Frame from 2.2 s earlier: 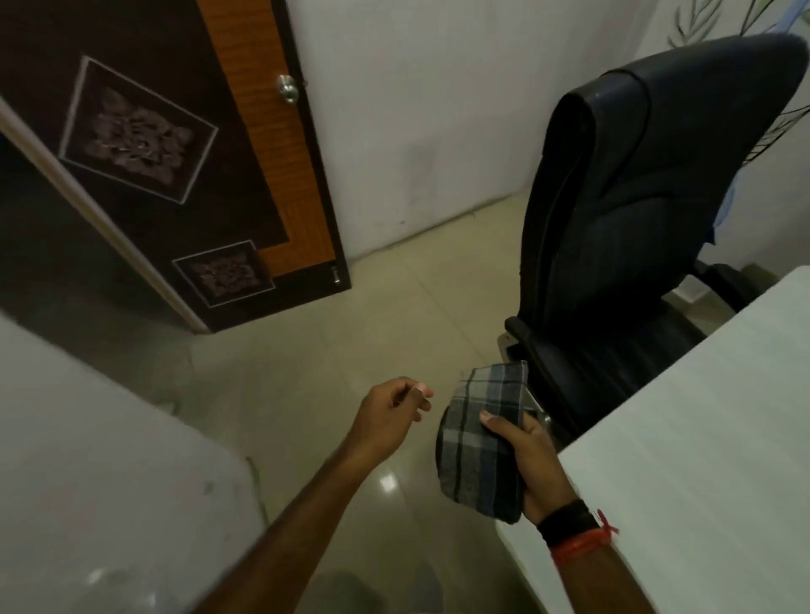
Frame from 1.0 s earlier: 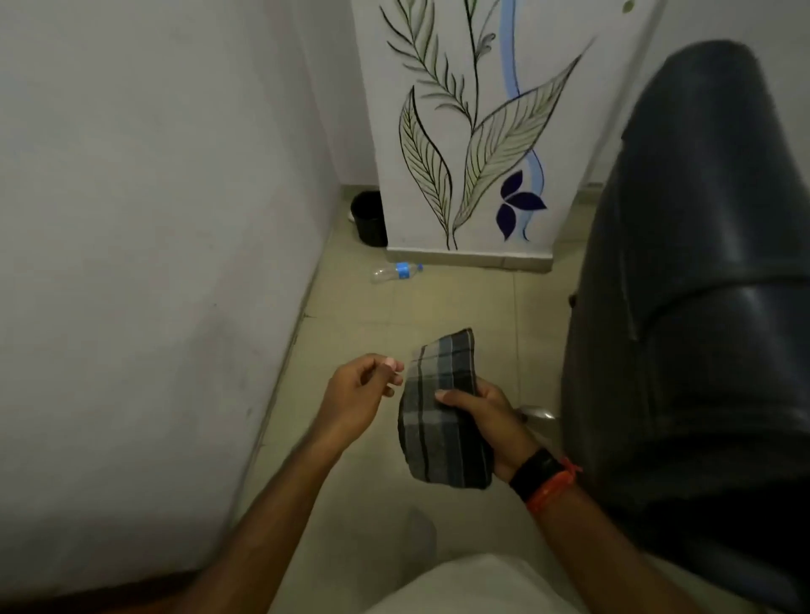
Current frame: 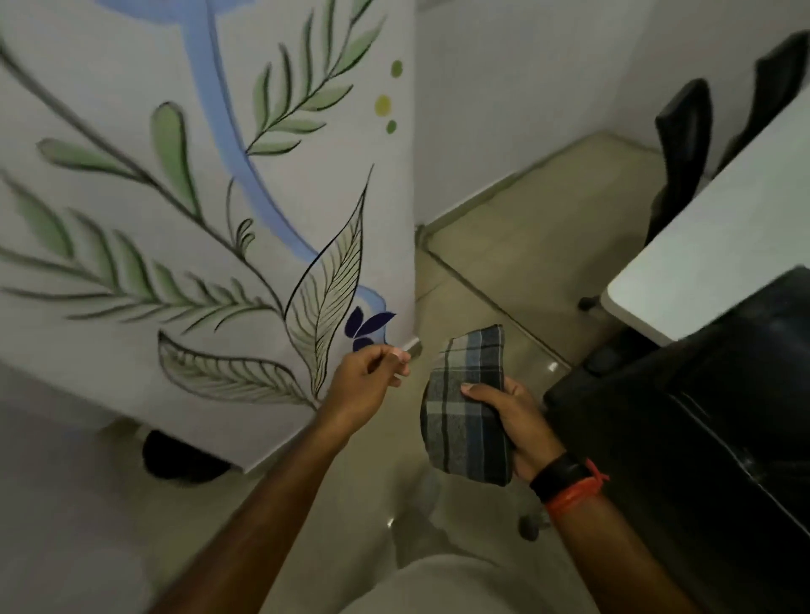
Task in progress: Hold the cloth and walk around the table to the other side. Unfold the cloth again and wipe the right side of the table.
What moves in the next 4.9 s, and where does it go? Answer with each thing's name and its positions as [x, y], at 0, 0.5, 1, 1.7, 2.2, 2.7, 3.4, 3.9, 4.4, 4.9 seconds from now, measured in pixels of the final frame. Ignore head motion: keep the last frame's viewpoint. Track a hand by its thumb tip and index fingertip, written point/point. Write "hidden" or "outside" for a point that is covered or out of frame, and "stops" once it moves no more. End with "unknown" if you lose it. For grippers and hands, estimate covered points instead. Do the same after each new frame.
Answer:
grey plaid cloth: [467, 406] [520, 270] [609, 222] [706, 220] [741, 198] [726, 201] [738, 212] [737, 209] [727, 224] [749, 258]
left hand: [397, 351]/[409, 360] [496, 228]/[503, 236] [613, 193]/[611, 200] [725, 180]/[723, 184] [738, 186]/[764, 194] [764, 195]/[753, 202] [788, 207]/[782, 208] [771, 201]/[754, 210] [778, 213]/[769, 219] [752, 232]/[753, 241]
right hand: [462, 388]/[457, 371] [521, 258]/[525, 251] [617, 212]/[623, 215] [725, 211]/[723, 221] [782, 210]/[747, 216] [733, 202]/[748, 218] [744, 236]/[741, 222] [760, 213]/[746, 226] [712, 239]/[724, 239] [703, 273]/[711, 275]

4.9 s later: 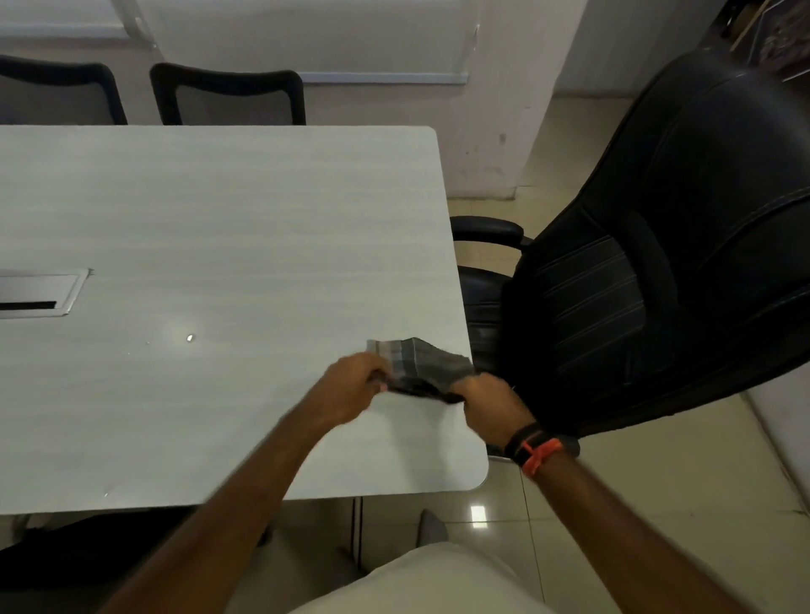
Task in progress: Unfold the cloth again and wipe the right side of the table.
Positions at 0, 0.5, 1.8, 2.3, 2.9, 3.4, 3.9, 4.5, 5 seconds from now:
grey plaid cloth: [420, 368] [416, 425] [427, 397] [429, 359] [397, 313] [379, 316] [400, 379] [437, 300] [422, 344]
left hand: [379, 383]/[388, 376] [354, 438]/[358, 425] [329, 362]/[313, 340] [321, 363]/[302, 340] [322, 362]/[304, 339] [323, 362]/[303, 339] [322, 360]/[304, 337] [322, 363]/[302, 339] [302, 381]/[292, 359]
right hand: [472, 396]/[446, 391] [411, 416]/[412, 392] [391, 406]/[410, 370] [399, 372]/[416, 336] [369, 317]/[389, 294] [356, 318]/[372, 294] [369, 388]/[385, 355] [411, 302]/[428, 282] [396, 335]/[423, 321]

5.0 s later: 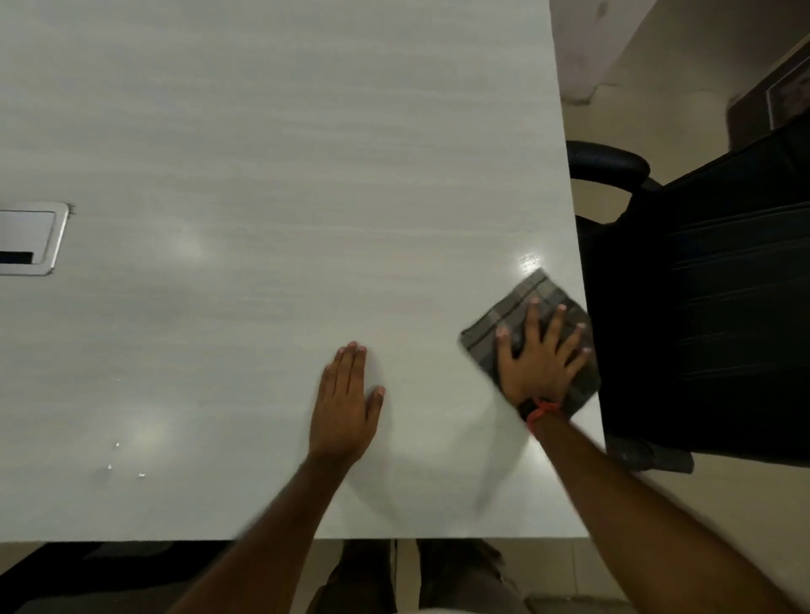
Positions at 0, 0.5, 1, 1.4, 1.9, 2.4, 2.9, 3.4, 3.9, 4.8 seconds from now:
grey plaid cloth: [532, 344] [489, 459] [510, 469] [525, 453] [521, 415] [404, 416] [362, 434] [353, 382] [372, 312] [312, 310]
left hand: [377, 388]/[359, 353] [368, 430]/[348, 388] [357, 451]/[337, 406] [348, 454]/[328, 406] [292, 458]/[269, 413] [267, 447]/[238, 408] [252, 446]/[232, 405] stops
right hand: [498, 331]/[530, 308] [448, 460]/[479, 415] [467, 475]/[496, 429] [476, 458]/[506, 411] [468, 407]/[505, 373] [350, 429]/[380, 381] [313, 453]/[340, 398] [308, 405]/[328, 350] [332, 325]/[356, 280] [267, 336]/[282, 287]

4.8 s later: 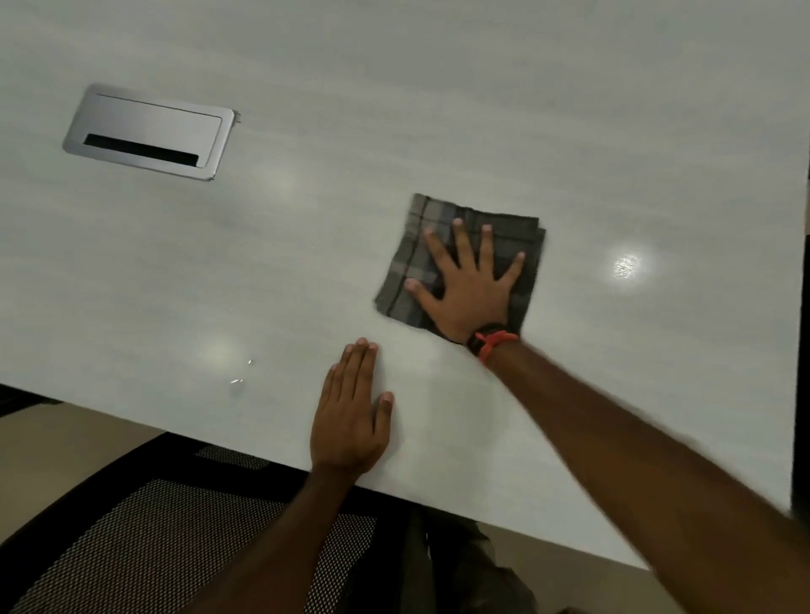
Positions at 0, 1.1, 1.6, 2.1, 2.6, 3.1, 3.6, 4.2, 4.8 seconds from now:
grey plaid cloth: [462, 267] [469, 378] [472, 381] [480, 394] [471, 373] [436, 341] [413, 313] [343, 242] [418, 228]
left hand: [384, 393]/[367, 347] [286, 361]/[281, 320] [284, 362]/[279, 321] [287, 362]/[281, 321] [283, 362]/[281, 321] [201, 326]/[199, 284] stops
right hand: [411, 285]/[433, 236] [418, 377]/[458, 332] [419, 372]/[467, 333] [426, 383]/[473, 345] [415, 360]/[466, 326] [387, 313]/[449, 296] [365, 287]/[422, 270] [297, 256]/[319, 209] [373, 212]/[421, 193]

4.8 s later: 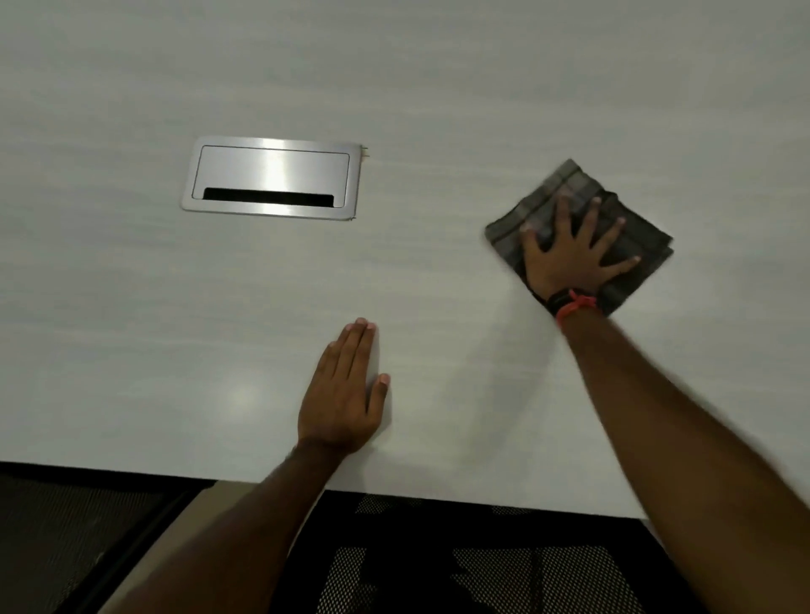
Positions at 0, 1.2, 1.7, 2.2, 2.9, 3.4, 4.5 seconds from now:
grey plaid cloth: [578, 238] [548, 337] [553, 409] [460, 353] [379, 372] [379, 214] [494, 238]
left hand: [379, 374]/[364, 328] [380, 374]/[365, 328] [353, 376]/[356, 337] [270, 371]/[257, 327] stops
right hand: [529, 228]/[570, 203] [500, 337]/[528, 298] [504, 390]/[545, 361] [407, 338]/[451, 305] [332, 370]/[365, 324] [326, 220]/[361, 182] [448, 217]/[486, 200]

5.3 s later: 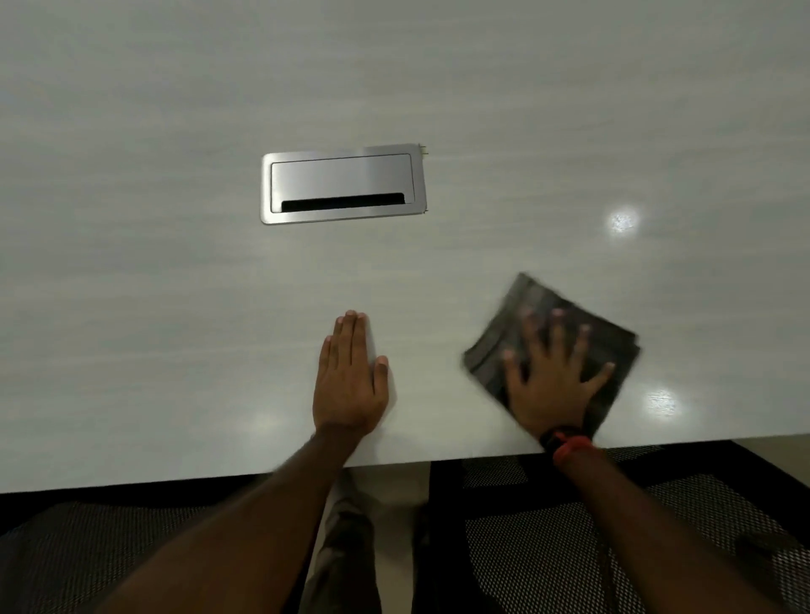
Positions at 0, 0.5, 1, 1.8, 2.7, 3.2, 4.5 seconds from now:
grey plaid cloth: [552, 357] [540, 359] [408, 339] [372, 347] [329, 282] [302, 270] [313, 372]
left hand: [377, 358]/[356, 319] [345, 359]/[340, 323] [235, 358]/[226, 323] [233, 357]/[224, 322] [234, 357]/[223, 321] [234, 356]/[219, 319] [154, 359]/[144, 330]
right hand: [509, 354]/[532, 316] [494, 347]/[525, 316] [363, 340]/[393, 297] [327, 355]/[356, 309] [281, 294]/[303, 251] [256, 278]/[270, 240] [272, 370]/[297, 336]

